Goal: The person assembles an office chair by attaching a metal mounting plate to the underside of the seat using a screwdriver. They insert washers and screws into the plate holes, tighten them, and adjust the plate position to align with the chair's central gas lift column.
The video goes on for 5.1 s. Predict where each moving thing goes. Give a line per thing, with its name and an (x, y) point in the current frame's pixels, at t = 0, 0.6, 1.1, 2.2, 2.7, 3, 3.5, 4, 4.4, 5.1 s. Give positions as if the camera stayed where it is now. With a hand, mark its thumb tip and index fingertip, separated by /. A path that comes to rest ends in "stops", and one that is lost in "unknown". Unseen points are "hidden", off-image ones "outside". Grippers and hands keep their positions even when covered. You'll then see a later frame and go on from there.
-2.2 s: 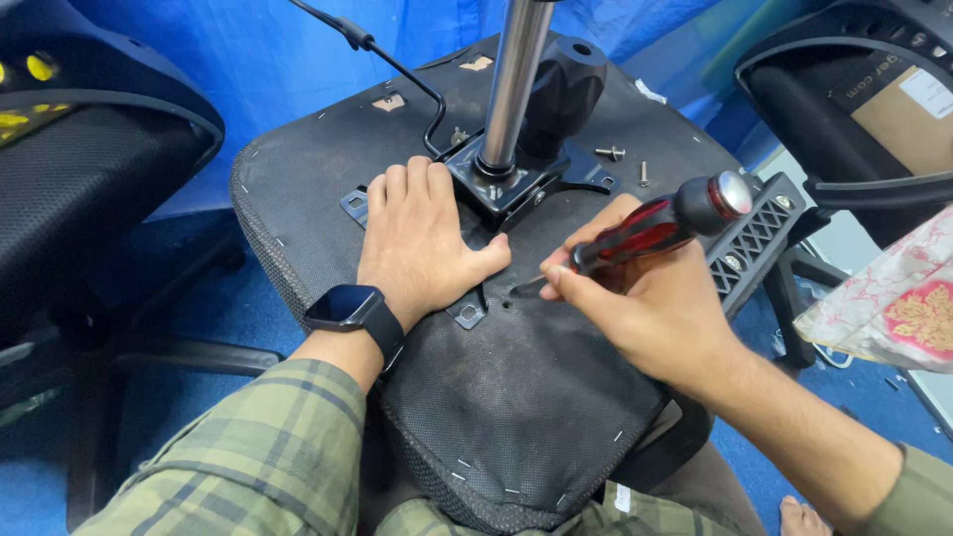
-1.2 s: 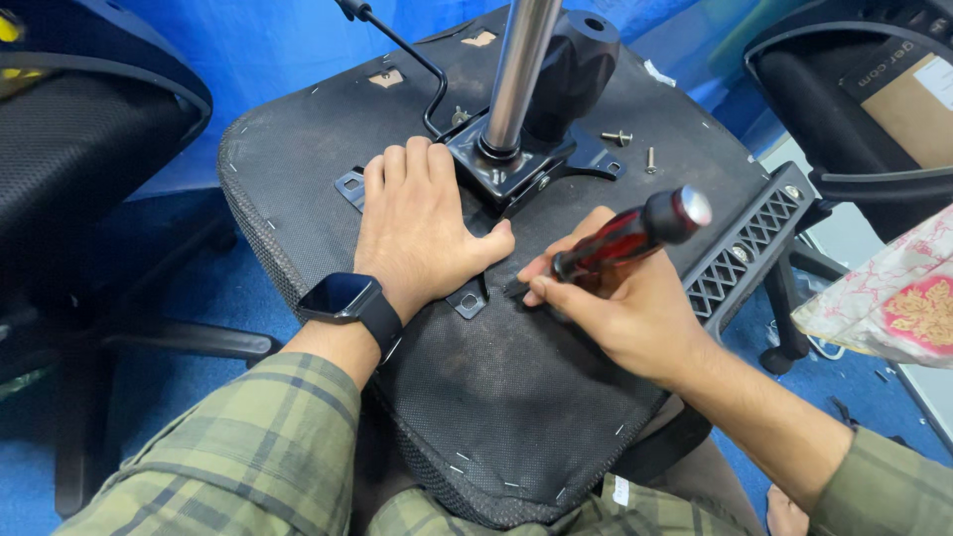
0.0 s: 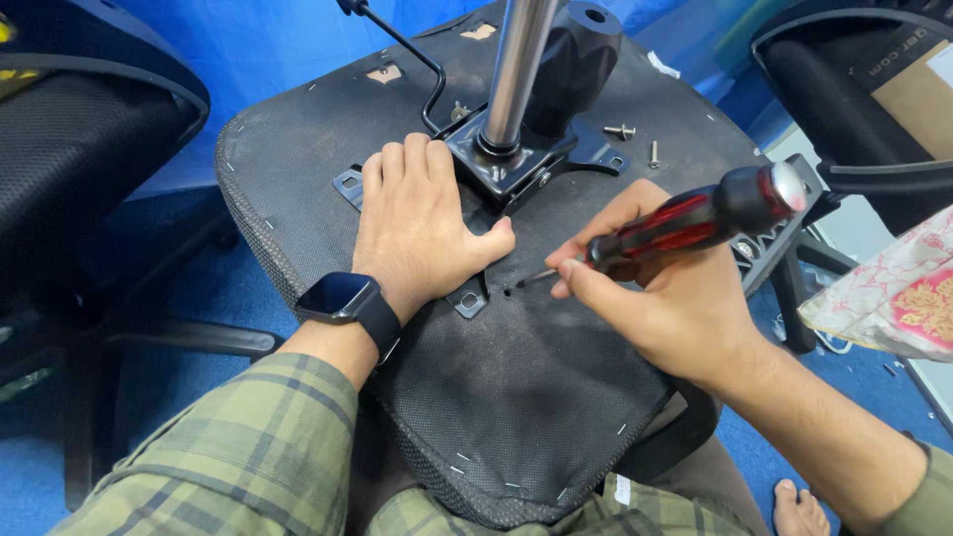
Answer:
red and black screwdriver: (648, 238) (583, 266) (604, 246) (655, 227) (641, 221) (607, 240) (608, 241) (620, 235) (571, 243) (648, 185)
right hand: (569, 270)/(584, 249) (529, 289)/(546, 275) (546, 277)/(559, 262) (584, 256)/(587, 241) (570, 255)/(575, 242) (542, 273)/(548, 257) (547, 270)/(557, 259) (553, 264)/(562, 256) (519, 279)/(534, 265) (580, 212)/(590, 215)

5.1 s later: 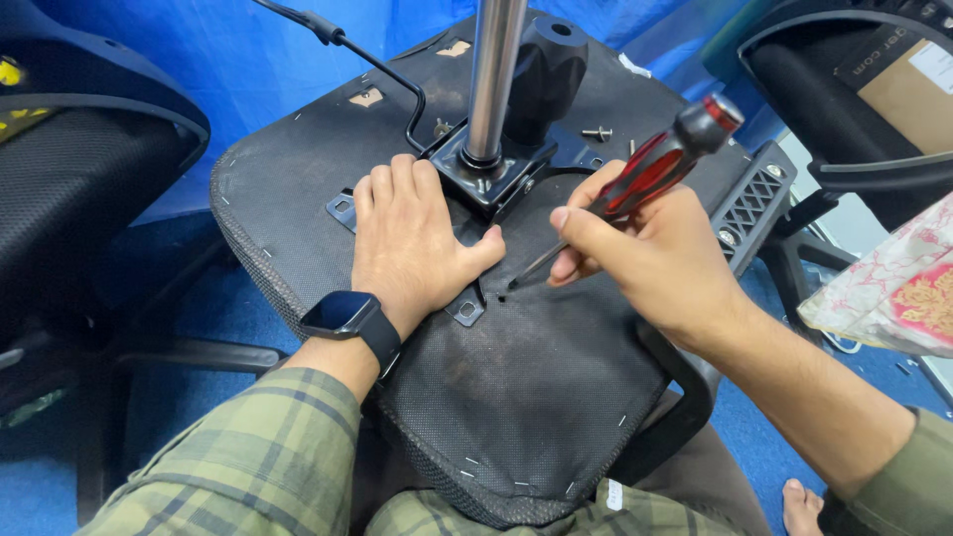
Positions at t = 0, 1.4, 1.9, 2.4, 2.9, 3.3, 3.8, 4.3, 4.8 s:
red and black screwdriver: (625, 191) (629, 218) (554, 256) (583, 250) (595, 247) (622, 219) (585, 255) (564, 257) (632, 218)
right hand: (562, 220)/(572, 222) (564, 238)/(569, 237) (504, 287)/(521, 281) (527, 281)/(532, 271) (536, 272)/(541, 264) (561, 246)/(566, 239) (526, 282)/(529, 273) (510, 289)/(514, 284) (565, 251)/(565, 245)

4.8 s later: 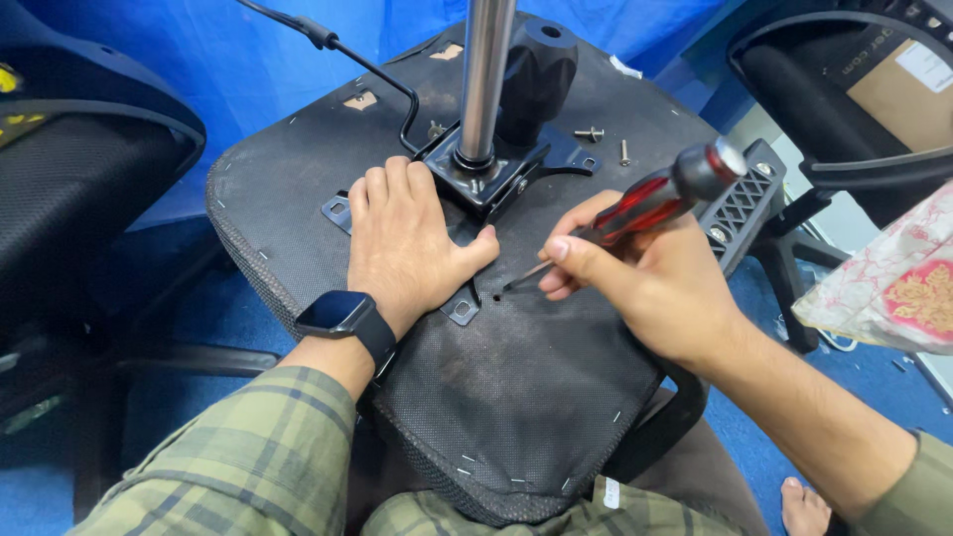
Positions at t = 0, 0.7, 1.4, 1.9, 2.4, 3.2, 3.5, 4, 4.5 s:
red and black screwdriver: (622, 216) (532, 245) (595, 213) (552, 244) (485, 265) (575, 170) (527, 223) (467, 284) (491, 307)
left hand: (487, 233)/(428, 192) (488, 235)/(428, 192) (487, 231)/(426, 189) (485, 233)/(425, 190) (496, 241)/(421, 198) (484, 231)/(422, 192) (486, 233)/(420, 190) (465, 230)/(421, 191) (485, 232)/(424, 191)
right hand: (557, 249)/(557, 244) (495, 286)/(506, 279) (539, 245)/(545, 242) (504, 279)/(519, 273) (468, 292)/(484, 277) (524, 199)/(530, 213) (492, 256)/(507, 260) (464, 305)/(483, 287) (481, 325)/(489, 301)

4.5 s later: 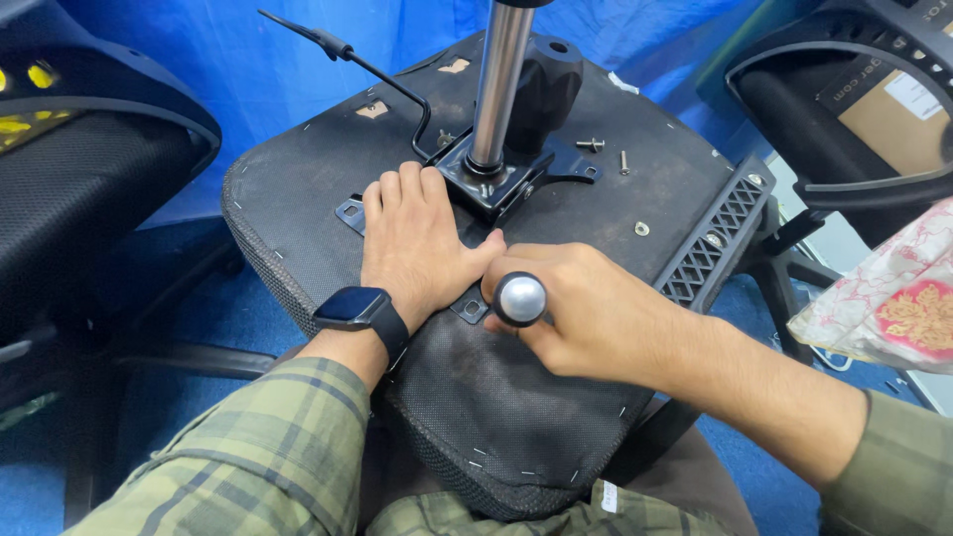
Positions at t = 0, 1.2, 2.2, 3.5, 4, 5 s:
red and black screwdriver: (517, 299) (639, 225) stops
long silver screw: (622, 161) (622, 161) (535, 261) (502, 295) (505, 298) hidden
right hand: (494, 324)/(502, 301) (626, 181)/(675, 153) (541, 249)/(533, 256) (506, 289)/(509, 288) (505, 306)/(502, 293) (502, 307)/(528, 290)

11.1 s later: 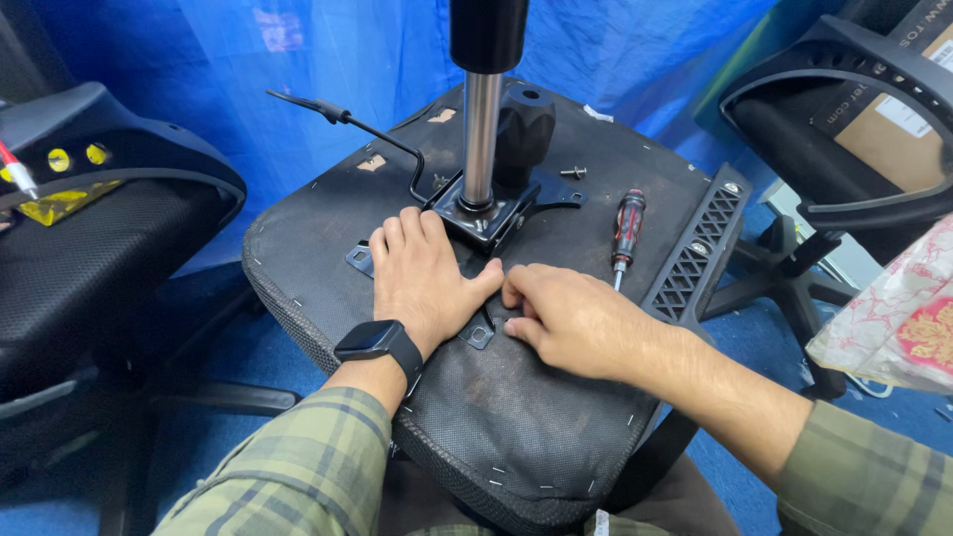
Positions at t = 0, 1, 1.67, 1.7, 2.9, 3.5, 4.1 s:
red and black screwdriver: (624, 244) (624, 244) (624, 244) (624, 244) (624, 244) (621, 242) (573, 212)
long silver screw: hidden (515, 312) (537, 312) (537, 313) (516, 306) (579, 296) (579, 296)
left hand: (494, 264)/(435, 235) (495, 265)/(435, 236) (501, 303)/(427, 223) stops
right hand: (509, 328)/(517, 304) (522, 310)/(530, 313) (534, 299)/(524, 293) (533, 299)/(524, 295) (523, 297)/(518, 291) (599, 249)/(658, 225) (568, 232)/(584, 191)

